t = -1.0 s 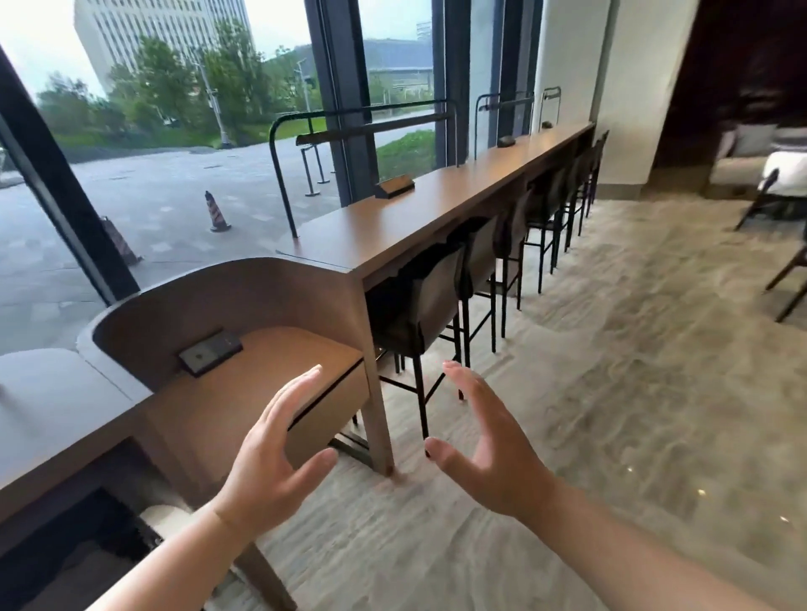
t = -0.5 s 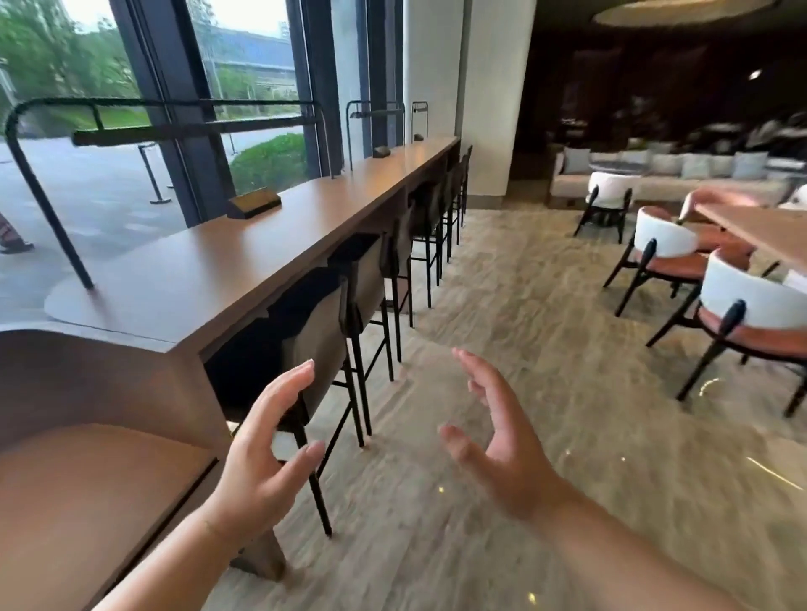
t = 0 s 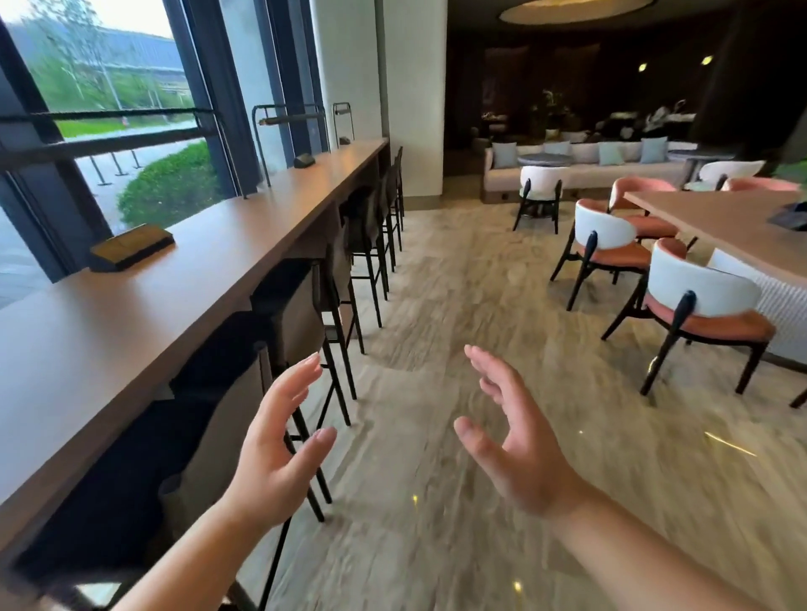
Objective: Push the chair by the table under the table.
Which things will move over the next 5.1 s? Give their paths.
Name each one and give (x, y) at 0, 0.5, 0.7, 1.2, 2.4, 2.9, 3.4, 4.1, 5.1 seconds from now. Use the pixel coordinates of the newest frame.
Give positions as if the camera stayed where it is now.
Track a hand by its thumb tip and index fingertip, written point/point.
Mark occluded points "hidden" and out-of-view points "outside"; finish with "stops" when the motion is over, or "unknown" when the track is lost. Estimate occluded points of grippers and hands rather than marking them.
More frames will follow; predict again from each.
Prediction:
black bar stool with grey backrest: (323, 280) (323, 280) (323, 280) (323, 280) (334, 254) (331, 257) (329, 253) (329, 249) (333, 232)
left hand: (334, 419)/(324, 360) (403, 247)/(383, 229) (395, 228)/(378, 215) (346, 222)/(336, 211) (329, 265)/(319, 262) (320, 262)/(313, 267) (318, 267)/(312, 265) (330, 267)/(315, 276) (331, 266)/(313, 250)
right hand: (459, 412)/(470, 346) (469, 248)/(469, 223) (451, 231)/(450, 210) (383, 209)/(382, 192) (343, 249)/(337, 245) (341, 249)/(330, 248) (331, 253)/(320, 250) (336, 264)/(321, 256) (336, 254)/(321, 248)

